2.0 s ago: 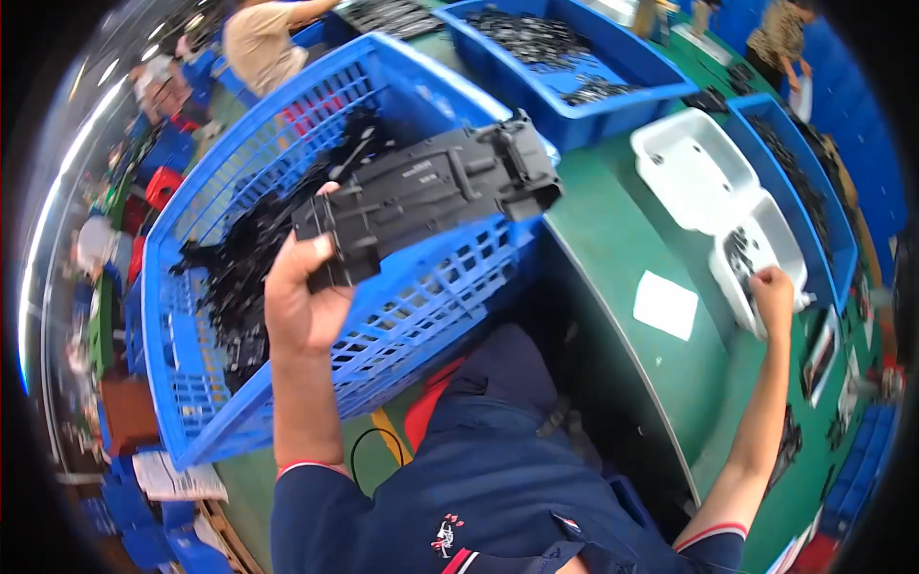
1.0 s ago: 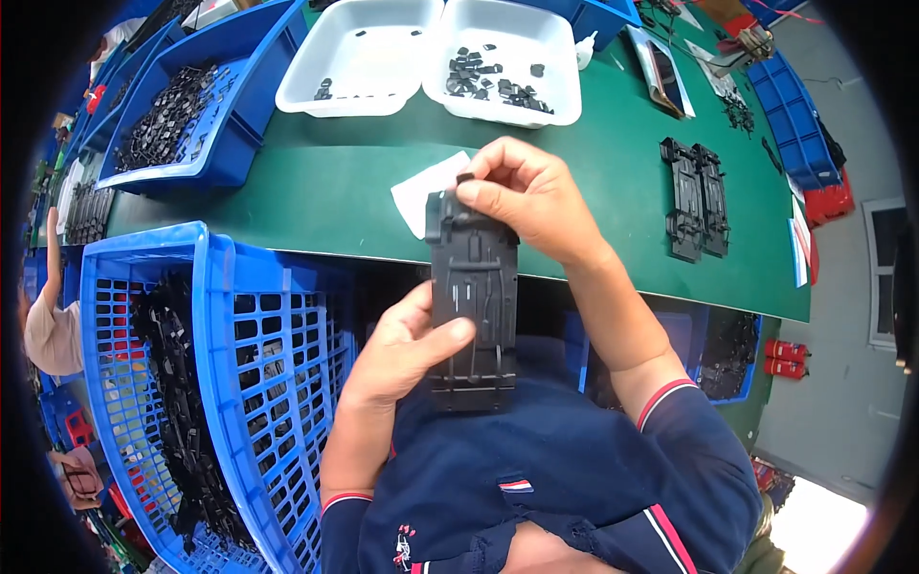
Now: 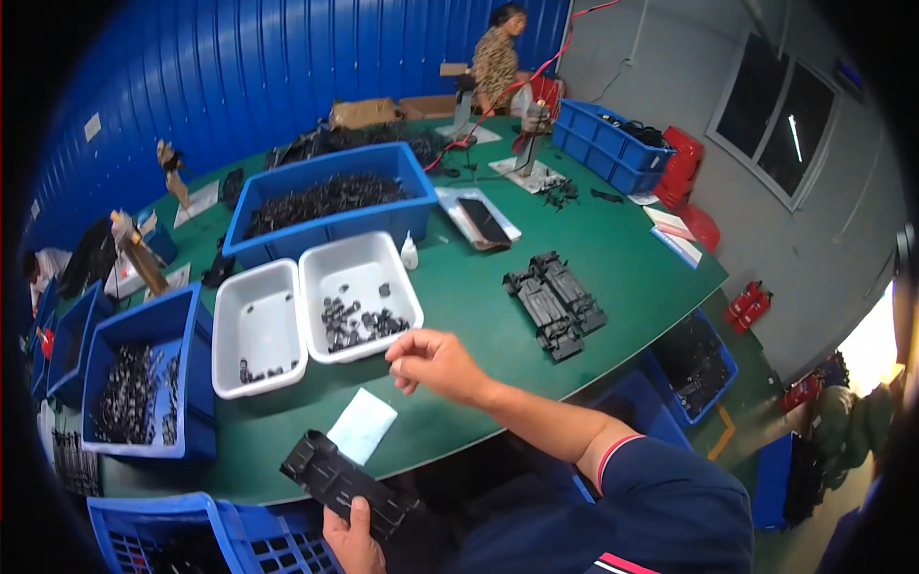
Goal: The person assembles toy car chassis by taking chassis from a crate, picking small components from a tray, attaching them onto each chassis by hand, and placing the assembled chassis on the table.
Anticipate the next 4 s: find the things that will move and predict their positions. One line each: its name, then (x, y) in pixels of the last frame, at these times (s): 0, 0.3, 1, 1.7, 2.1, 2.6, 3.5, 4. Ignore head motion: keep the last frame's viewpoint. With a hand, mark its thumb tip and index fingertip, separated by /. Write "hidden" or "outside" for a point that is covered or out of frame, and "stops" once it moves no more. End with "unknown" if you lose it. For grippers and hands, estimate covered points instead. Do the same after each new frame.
black toy car chassis: (349, 485) (343, 471) (360, 471) (359, 471) (356, 471) (333, 463) (322, 483) (335, 490)
small black plastic tab: (373, 373) (373, 380) (373, 394) (375, 392) (379, 374) (390, 409) (393, 436) (393, 435)
left hand: (361, 497)/(347, 475) (350, 480)/(341, 463) (360, 474)/(355, 460) (362, 470)/(358, 456) (357, 470)/(354, 456) (349, 469)/(334, 457) (360, 485)/(322, 470) (373, 487)/(339, 470)
right hand: (397, 362)/(393, 358) (404, 361)/(396, 352) (386, 391)/(376, 389) (384, 387)/(378, 386) (385, 375)/(381, 370) (397, 409)/(388, 398) (401, 435)/(396, 426) (401, 434)/(396, 426)

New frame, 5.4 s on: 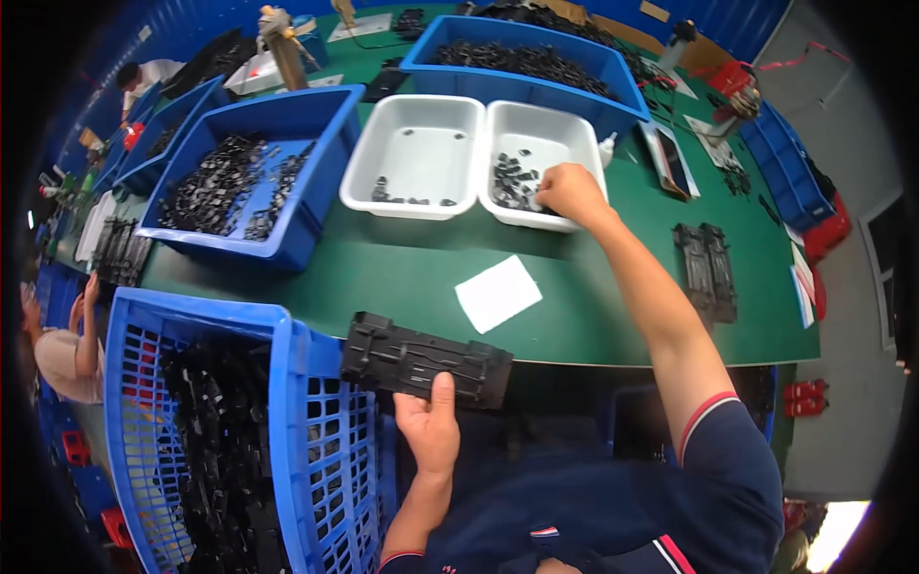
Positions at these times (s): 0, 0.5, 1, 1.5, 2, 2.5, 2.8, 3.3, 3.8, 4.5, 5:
black toy car chassis: (425, 363) (452, 343) (467, 343) (465, 340) (466, 341) (455, 328) (452, 318) (454, 311) (462, 310) stops
small black plastic tab: hidden hidden (521, 269) (513, 270) (512, 267) (534, 332) (534, 370) (529, 372) (528, 374) stops
left hand: (442, 378)/(423, 360) (459, 356)/(444, 333) (468, 347)/(459, 324) (470, 345)/(462, 325) (473, 342)/(467, 326) (462, 336)/(456, 320) (470, 341)/(463, 327) (476, 335)/(473, 316) (488, 338)/(484, 319) (495, 336)/(491, 321) (492, 340)/(490, 325)
right hand: (542, 195)/(547, 192) (563, 237)/(554, 229) (522, 270)/(520, 265) (515, 266)/(516, 261) (519, 262)/(521, 257) (550, 339)/(551, 338) (553, 382)/(547, 383) (548, 380)/(542, 385) (550, 383)/(543, 386) (552, 390)/(548, 388) (545, 392)/(542, 392)

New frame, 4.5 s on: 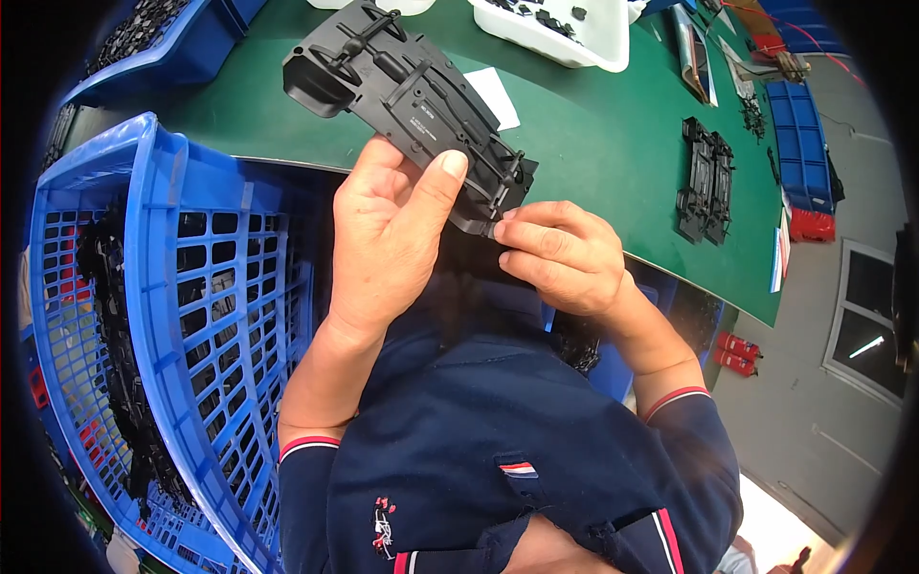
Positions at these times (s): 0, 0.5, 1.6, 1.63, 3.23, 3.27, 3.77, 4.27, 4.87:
black toy car chassis: (416, 112) (412, 114) hidden hidden (379, 142) (377, 140) (414, 168) stops
small black plastic tab: hidden hidden hidden hidden outside outside (513, 88) (488, 93) (494, 86)
left hand: (455, 157)/(453, 136) (449, 162)/(450, 141) (374, 153)/(368, 149) (380, 149)/(374, 143) (385, 153)/(386, 137) (383, 154)/(383, 138) (402, 169)/(404, 147) (406, 169)/(408, 148) (409, 166)/(411, 154)
right hand: (519, 256)/(516, 253) (509, 258)/(507, 256) (569, 229)/(567, 225) (571, 234)/(567, 235) outside outside (528, 96)/(523, 80) (504, 100)/(497, 89) (506, 93)/(501, 86)

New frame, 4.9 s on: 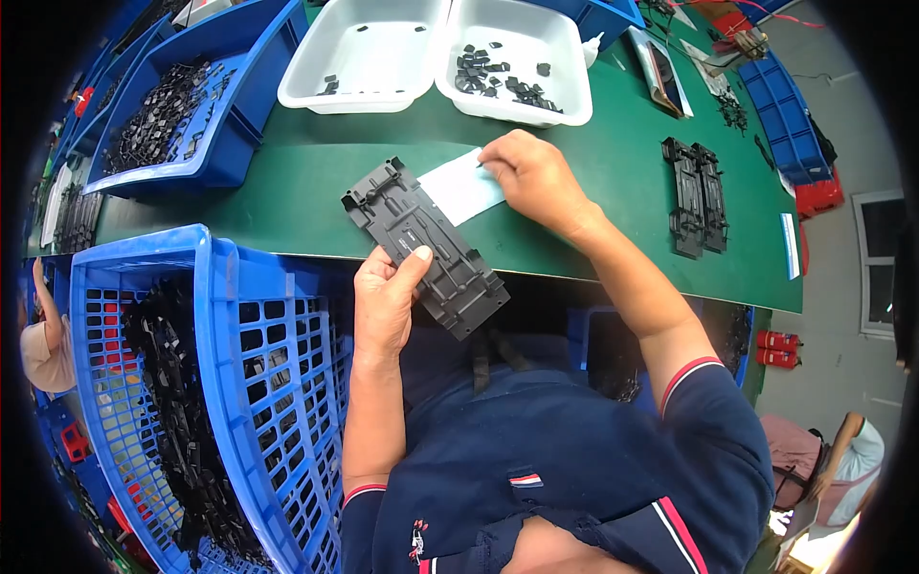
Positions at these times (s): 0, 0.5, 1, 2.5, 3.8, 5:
black toy car chassis: (425, 247) (431, 255) (420, 259) (424, 277) (427, 281) (410, 309)
small black plastic tab: (481, 164) (507, 166) (473, 224) (451, 244) (441, 241) hidden
left hand: (423, 249)/(423, 238) (433, 256)/(430, 240) (452, 293)/(443, 270) (462, 307)/(449, 307) (465, 310)/(455, 305) (426, 329)/(422, 305)
right hand: (493, 168)/(487, 163) (520, 167)/(512, 159) (486, 222)/(477, 214) (466, 234)/(469, 219) (454, 236)/(469, 228) (359, 75)/(364, 69)

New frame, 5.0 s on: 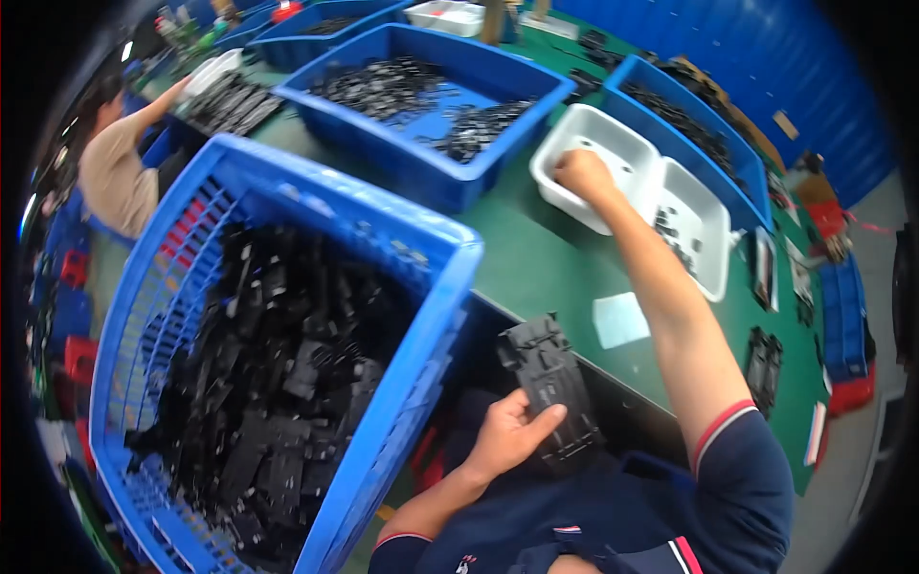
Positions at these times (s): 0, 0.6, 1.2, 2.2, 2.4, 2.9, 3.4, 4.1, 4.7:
black toy car chassis: (551, 390) (559, 380) (589, 355) (587, 355) (587, 354) (601, 361) (605, 353) stops
small black plastic tab: hidden hidden (635, 303) (623, 301) (644, 298) (630, 380) (599, 387) stops
left hand: (559, 410)/(560, 391) (567, 398)/(568, 383) (592, 358)/(589, 345) (592, 360)/(588, 348) (593, 359)/(588, 348) (612, 390)/(616, 369) (607, 408)/(614, 386) stops
right hand: (557, 177)/(560, 173) (642, 205)/(628, 204) (640, 304)/(635, 300) (628, 302)/(629, 296) (648, 306)/(649, 298) (634, 378)/(638, 383) (612, 388)/(614, 392) (609, 388)/(613, 389) (609, 387)/(615, 385)

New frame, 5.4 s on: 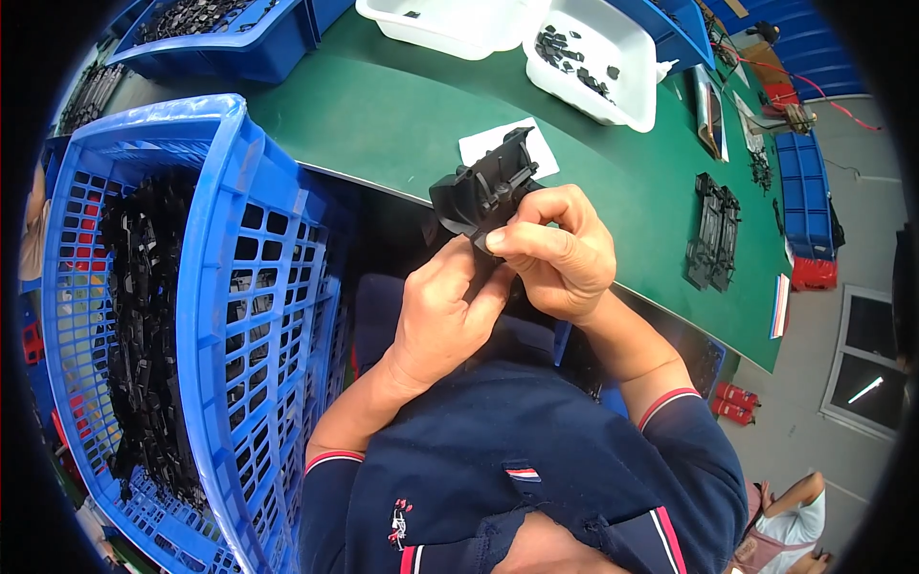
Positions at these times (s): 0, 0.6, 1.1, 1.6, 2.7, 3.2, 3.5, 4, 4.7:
black toy car chassis: (485, 195) (486, 195) (484, 193) (482, 191) (490, 202) (491, 206) (493, 211) stops
small black plastic tab: (482, 243) (483, 239) (483, 236) (480, 231) (490, 235) (490, 237) (492, 250) (493, 258) (492, 260)

